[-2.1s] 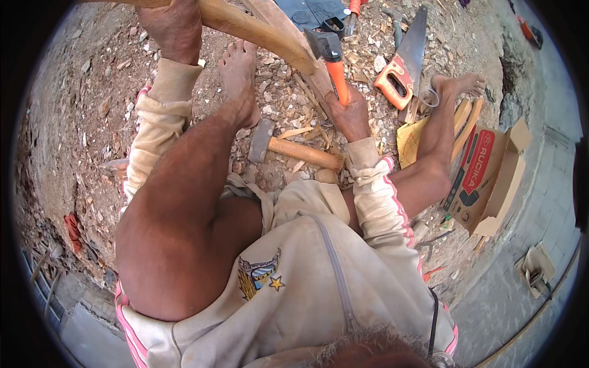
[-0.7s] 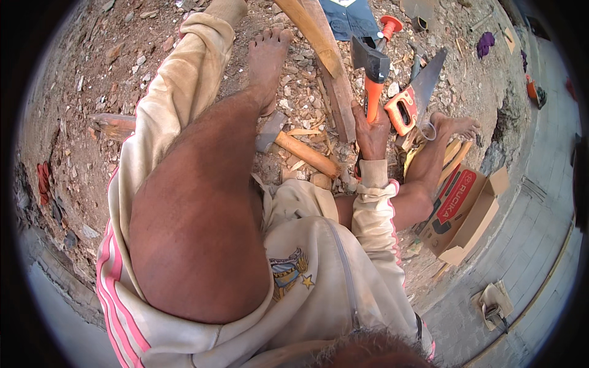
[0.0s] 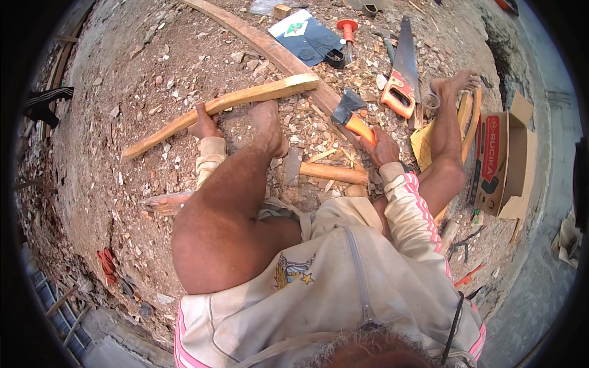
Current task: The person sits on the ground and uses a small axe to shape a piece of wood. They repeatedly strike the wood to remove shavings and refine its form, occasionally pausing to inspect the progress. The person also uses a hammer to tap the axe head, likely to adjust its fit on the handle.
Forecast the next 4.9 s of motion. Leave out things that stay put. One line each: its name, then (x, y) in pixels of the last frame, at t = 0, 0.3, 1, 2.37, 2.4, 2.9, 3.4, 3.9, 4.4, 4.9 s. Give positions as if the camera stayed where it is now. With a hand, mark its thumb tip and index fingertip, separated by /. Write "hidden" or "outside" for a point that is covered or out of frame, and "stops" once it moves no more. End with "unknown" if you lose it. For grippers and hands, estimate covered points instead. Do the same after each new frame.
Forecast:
curved wooden hoe handle: (216, 104) (209, 98) (209, 83) (218, 98) (219, 97) (228, 109) (218, 125) (218, 127) (216, 122) (239, 137)
dark metal hoe blade with green sticker: (308, 40) (308, 40) (327, 43) (362, 139) (359, 138) (343, 131) (326, 127) (320, 115) (316, 125) (323, 123)
left hand: (200, 101)/(198, 110) (206, 108)/(203, 120) (235, 83)/(226, 71) (261, 111)/(248, 79) (262, 111)/(249, 81) (254, 124)/(247, 103) (253, 131)/(247, 106) (268, 116)/(258, 95) (259, 131)/(250, 102) (278, 153)/(281, 130)
right hand: (360, 139)/(373, 133) (347, 112)/(360, 104) (341, 49)/(355, 42) (396, 101)/(397, 80) (391, 99)/(393, 79) (347, 107)/(353, 86) (324, 93)/(328, 84) (311, 62)/(310, 67) (318, 86)/(315, 80) (358, 123)/(326, 113)

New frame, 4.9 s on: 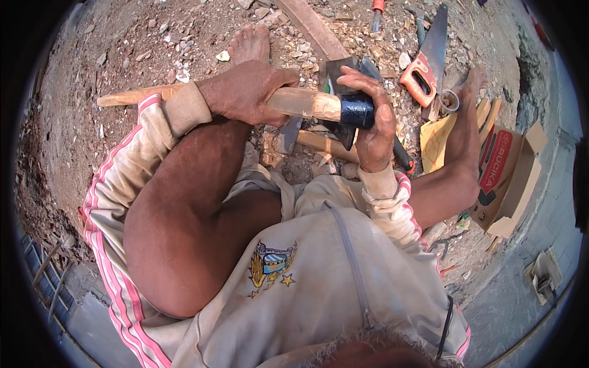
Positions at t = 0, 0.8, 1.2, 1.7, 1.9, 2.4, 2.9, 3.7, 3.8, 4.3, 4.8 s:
curved wooden hoe handle: (235, 94) (241, 96) (250, 74) (265, 34) (240, 37) (235, 24) (196, 48) (202, 56) (203, 55) (186, 67) (180, 81)
dark metal hoe blade with green sticker: (342, 97) (353, 89) (363, 91) (351, 65) (345, 52) (333, 27) (319, 33) outside outside outside (341, 45)
left hand: (279, 119)/(287, 92) (300, 117)/(309, 87) (317, 105)/(326, 75) (335, 36)/(327, 8) (307, 15)/outside outside (239, 28)/(233, 8) (248, 33)/(243, 26) (250, 34)/(245, 26) (256, 33)/(239, 28) (233, 54)/(222, 37)
right hand: (387, 109)/(347, 84) (432, 91)/(374, 62) (421, 92)/(380, 65) (400, 16)/(374, 8) outside (328, 30)/(333, 17) (320, 11)/(315, 8) outside outside outside (353, 100)/(354, 89)

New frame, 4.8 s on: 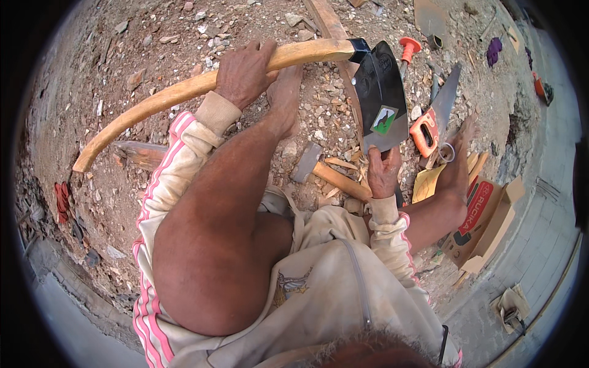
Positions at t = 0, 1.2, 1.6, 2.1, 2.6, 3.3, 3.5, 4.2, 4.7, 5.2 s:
curved wooden hoe handle: (212, 81) (238, 87) (267, 88) (268, 89) (230, 81) (252, 69) (259, 55) (253, 68) (256, 59) (257, 55)
small axe with orange and black handle: (386, 163) (386, 163) (386, 163) (386, 163) (386, 163) (386, 163) (386, 163) (386, 163) (386, 163) (381, 148)
dark metal hoe blade with green sticker: (380, 95) (384, 127) (396, 127) (417, 128) (415, 115) (418, 150) (430, 157) (449, 94) (446, 103) (446, 103)
left hand: (275, 70)/(269, 49) (320, 93)/(298, 65) (317, 112)/(304, 74) (331, 107)/(328, 72) (296, 54)/(278, 57) (334, 65)/(324, 53) (302, 61)/(298, 42) (237, 82)/(229, 66) (245, 62)/(228, 74) (242, 83)/(226, 66)
right hand: (374, 145)/(376, 135) (405, 93)/(395, 80) (409, 127)/(412, 94) (382, 103)/(386, 76) (386, 80)/(389, 65) (417, 142)/(424, 137) (445, 168)/(445, 163) (459, 109)/(455, 111) (439, 114)/(426, 114) (362, 143)/(377, 132)

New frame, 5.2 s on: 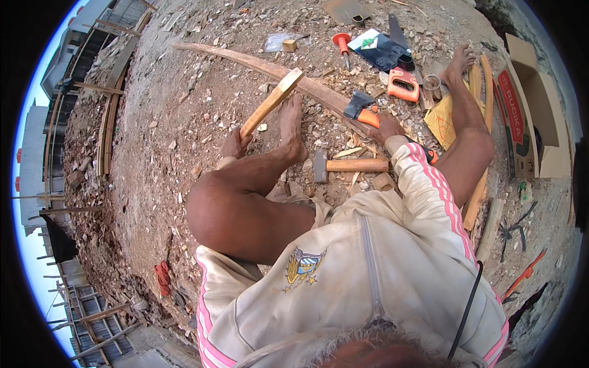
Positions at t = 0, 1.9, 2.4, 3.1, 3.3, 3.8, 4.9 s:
curved wooden hoe handle: (253, 121) (286, 147) stops
small axe with orange and black handle: (382, 124) (352, 63) (350, 74) (347, 73) (343, 49) (354, 55) (340, 57)
left hand: (253, 140)/(242, 137) (280, 158)/(273, 150) stops
right hand: (370, 132)/(377, 117) (363, 97)/(368, 99) (362, 103)/(367, 104) (362, 103)/(369, 104) (375, 84)/(381, 87) (370, 95)/(374, 97) (365, 90)/(371, 92)

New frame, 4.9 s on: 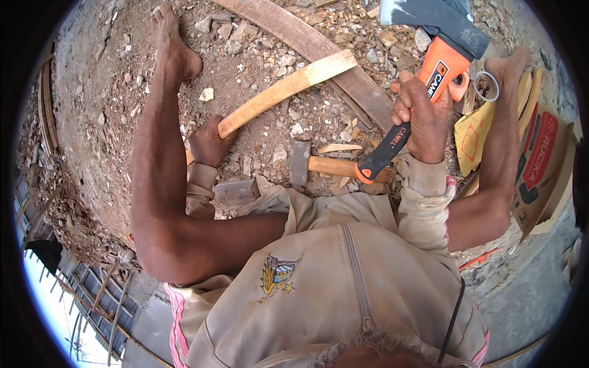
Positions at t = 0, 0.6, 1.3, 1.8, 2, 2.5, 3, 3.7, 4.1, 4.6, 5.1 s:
small axe with orange and black handle: (429, 90) (384, 100) (376, 104) (395, 94) (407, 93) (343, 113) (379, 99) (412, 100) (396, 102) (385, 104) (442, 97)
right hand: (401, 80)/(408, 86) (365, 96)/(375, 98) (372, 95)/(380, 95) (377, 88)/(385, 91) (375, 94)/(382, 94) (335, 112)/(341, 107) (361, 95)/(369, 98) (384, 96)/(393, 100) (384, 96)/(389, 96) (368, 107)/(375, 104) (414, 88)/(421, 87)

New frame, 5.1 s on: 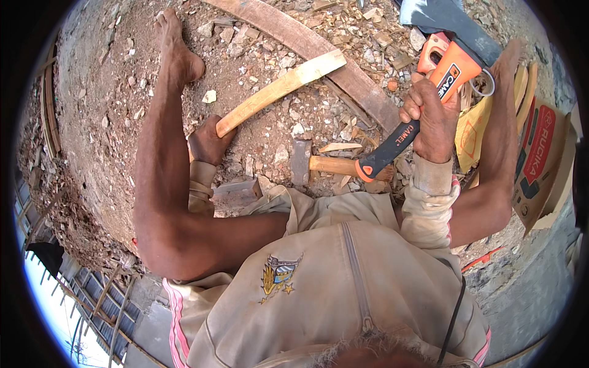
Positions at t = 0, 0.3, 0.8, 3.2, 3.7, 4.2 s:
small axe with orange and black handle: (437, 92) (395, 97) (443, 97) (340, 119) (373, 107) (385, 101)
right hand: (410, 84)/(417, 83) (377, 95)/(383, 94) (404, 85)/(410, 87) (330, 119)/(333, 110) (358, 108)/(363, 103) (370, 99)/(378, 98)

